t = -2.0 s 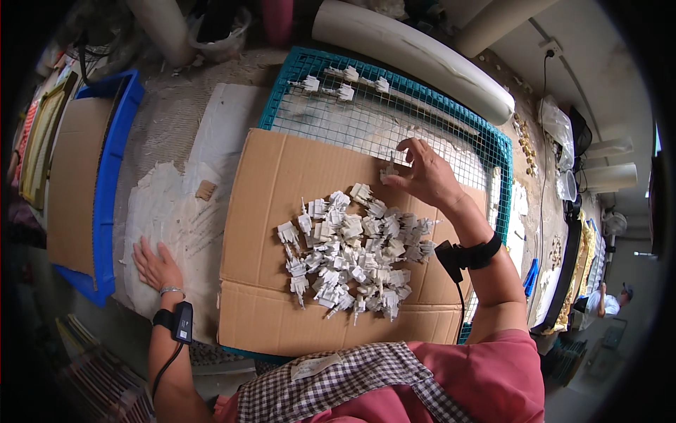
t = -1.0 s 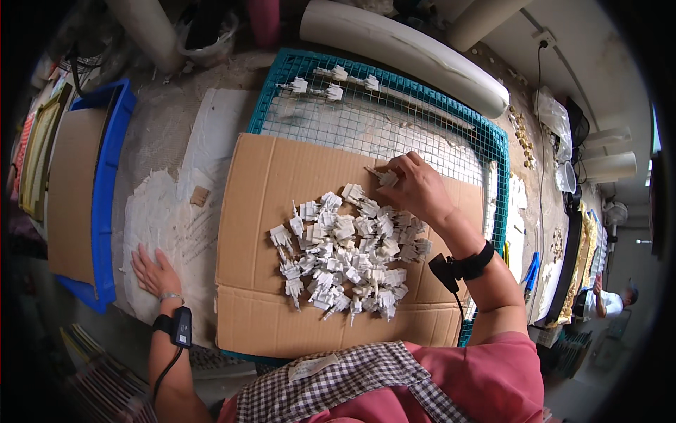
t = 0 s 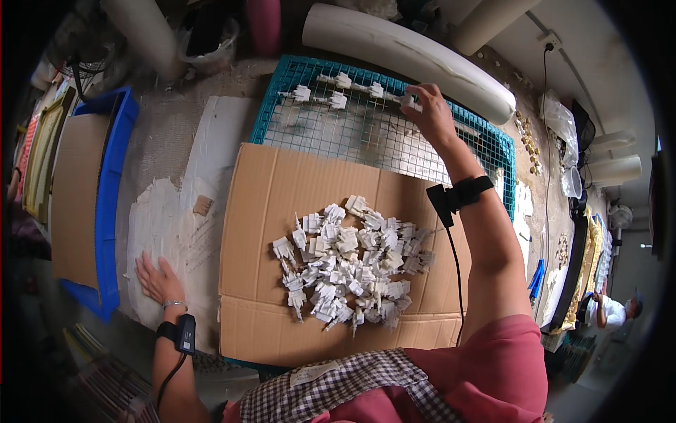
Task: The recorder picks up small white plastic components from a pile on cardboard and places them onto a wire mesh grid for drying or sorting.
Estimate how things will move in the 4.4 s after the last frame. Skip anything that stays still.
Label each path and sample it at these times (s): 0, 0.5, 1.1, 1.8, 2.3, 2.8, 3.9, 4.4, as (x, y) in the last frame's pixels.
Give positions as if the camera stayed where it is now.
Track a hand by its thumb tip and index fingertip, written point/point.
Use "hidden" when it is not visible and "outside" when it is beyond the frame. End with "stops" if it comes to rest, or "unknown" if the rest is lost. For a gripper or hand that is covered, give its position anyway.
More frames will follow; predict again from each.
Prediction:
white plastic component: (356, 205) (377, 181) (399, 181) (436, 112) stops
white plastic component: (373, 219) (373, 219) (373, 219) (373, 219) (373, 219) (388, 193) (461, 122) (459, 123)
white plastic component: hidden hidden hidden hidden (418, 235) (418, 235) (418, 235) (436, 216)
right hand: (403, 108)/(406, 93) (374, 182)/(383, 176) (399, 189)/(397, 175) (429, 116)/(433, 104) (396, 171)/(397, 150) (386, 202)/(385, 181) (452, 140)/(458, 120) (440, 226)/(432, 208)

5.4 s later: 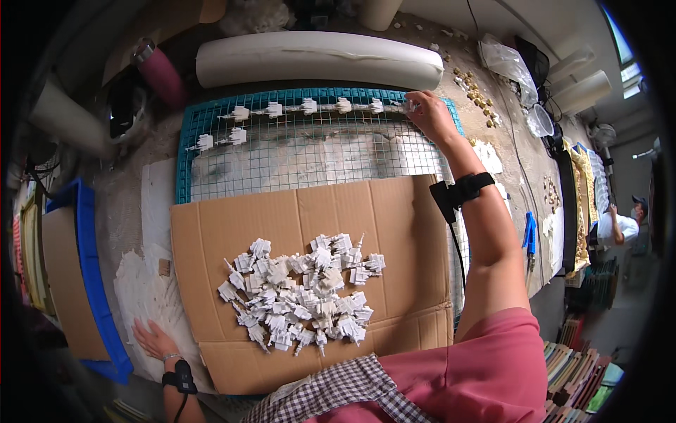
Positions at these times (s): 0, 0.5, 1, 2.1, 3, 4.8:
white plastic component: (354, 257) (354, 257) (355, 250) (381, 208) (373, 204) (286, 129)
right hand: (410, 111)/(408, 97) (406, 124)/(403, 100) (363, 251)/(363, 234) (383, 217)/(385, 200) (380, 212)/(377, 193) (283, 136)/(280, 121)

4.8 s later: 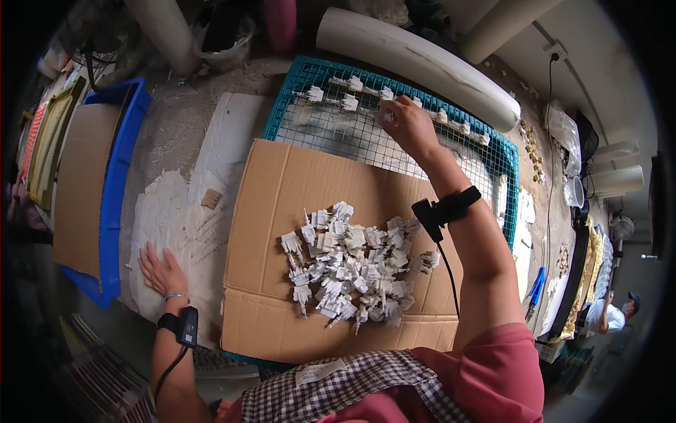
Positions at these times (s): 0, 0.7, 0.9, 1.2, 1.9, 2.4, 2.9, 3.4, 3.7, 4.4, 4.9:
white plastic component: (342, 211) (366, 187) (370, 193) (375, 180) (413, 124) stops
white plastic component: hidden (315, 207) (315, 207) (315, 207) (315, 207) (361, 180) (390, 164) (444, 139) stops
white plastic component: hidden hidden hidden hidden hidden hidden hidden (408, 226) (408, 226) (435, 194) (466, 149)
right hand: (382, 120)/(383, 106) (367, 191)/(371, 179) (373, 205)/(377, 188) (379, 185)/(376, 166) (394, 145)/(395, 119) (355, 186)/(366, 167) (393, 171)/(387, 153) (440, 144)/(439, 129) (427, 202)/(419, 177) (439, 201)/(435, 187) (462, 152)/(463, 141)

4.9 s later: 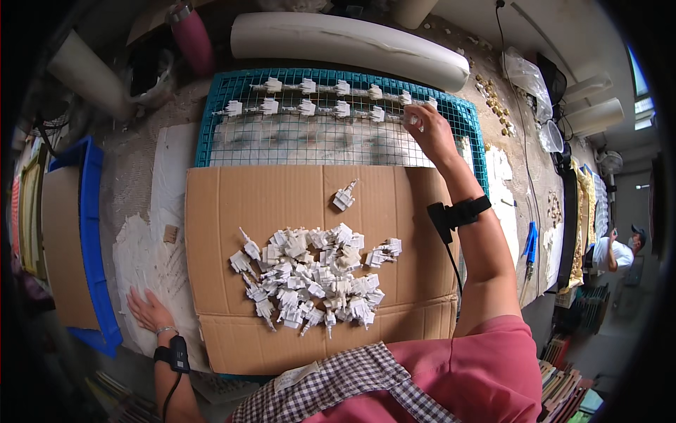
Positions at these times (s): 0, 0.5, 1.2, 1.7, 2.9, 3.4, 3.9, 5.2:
white plastic component: (343, 198) (351, 192) (444, 127) (439, 126) (429, 124) stops
white plastic component: (391, 247) (391, 247) (391, 247) (391, 247) (457, 153) (454, 132) stops
right hand: (408, 124)/(407, 112) (339, 202)/(346, 178) (437, 130)/(438, 114) (437, 136)/(439, 115) (450, 159)/(451, 144) (450, 132)/(450, 125) (486, 132)/(489, 122) (451, 132)/(453, 120)

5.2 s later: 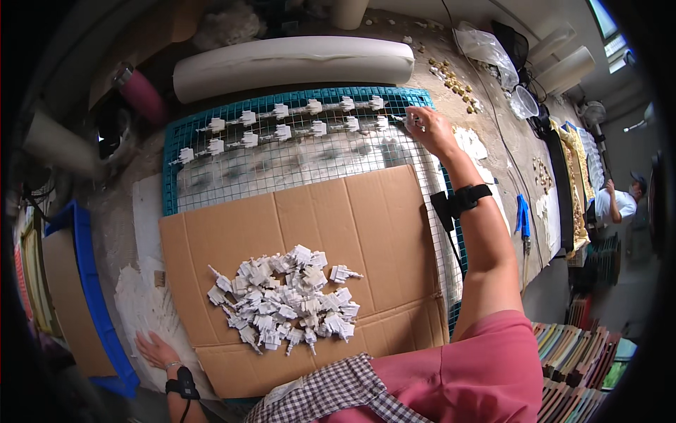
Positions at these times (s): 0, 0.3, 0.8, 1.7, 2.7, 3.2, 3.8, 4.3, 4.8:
right hand: (407, 125)/(407, 112) (407, 129)/(406, 115) (378, 127)/(377, 116) (272, 153)/(260, 143) (383, 218)/(375, 203) (386, 215)/(378, 204) (379, 213)/(374, 203) (384, 210)/(377, 200) (382, 203)/(375, 195)

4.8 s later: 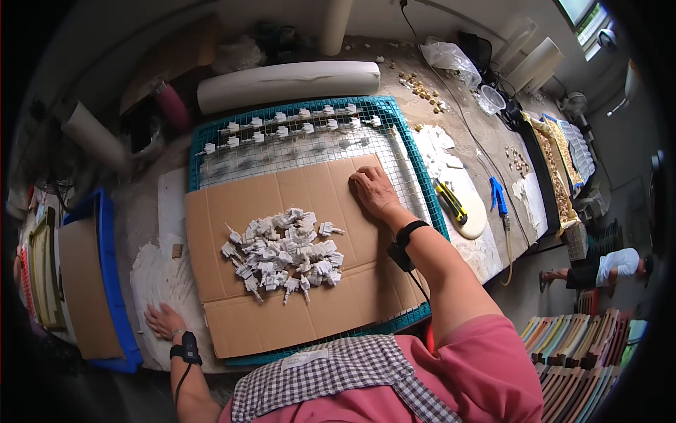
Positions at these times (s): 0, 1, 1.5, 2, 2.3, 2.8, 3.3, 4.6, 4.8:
white plastic component: (326, 228) (326, 230) (347, 216) (351, 221) (353, 225) (351, 229) (307, 186) (199, 172) (199, 172)
pile of white plastic components: (283, 252) (283, 252) (283, 252) (284, 260) (295, 282) (295, 288) stops
left hand: (160, 306)/(148, 306) (160, 310)/(148, 310) (158, 292)/(146, 291) (274, 242)/(267, 221) (286, 270)/(281, 247) (224, 288)/(213, 270) (225, 328)/(205, 313) (234, 329)/(209, 316) (234, 327)/(209, 314)
right hand: (361, 184)/(354, 177) (333, 228)/(330, 215) (340, 217)/(345, 208) (295, 228)/(297, 219) (306, 253)/(306, 242) (355, 226)/(349, 220) (311, 191)/(310, 181) (226, 217)/(212, 201) (249, 258)/(231, 249)

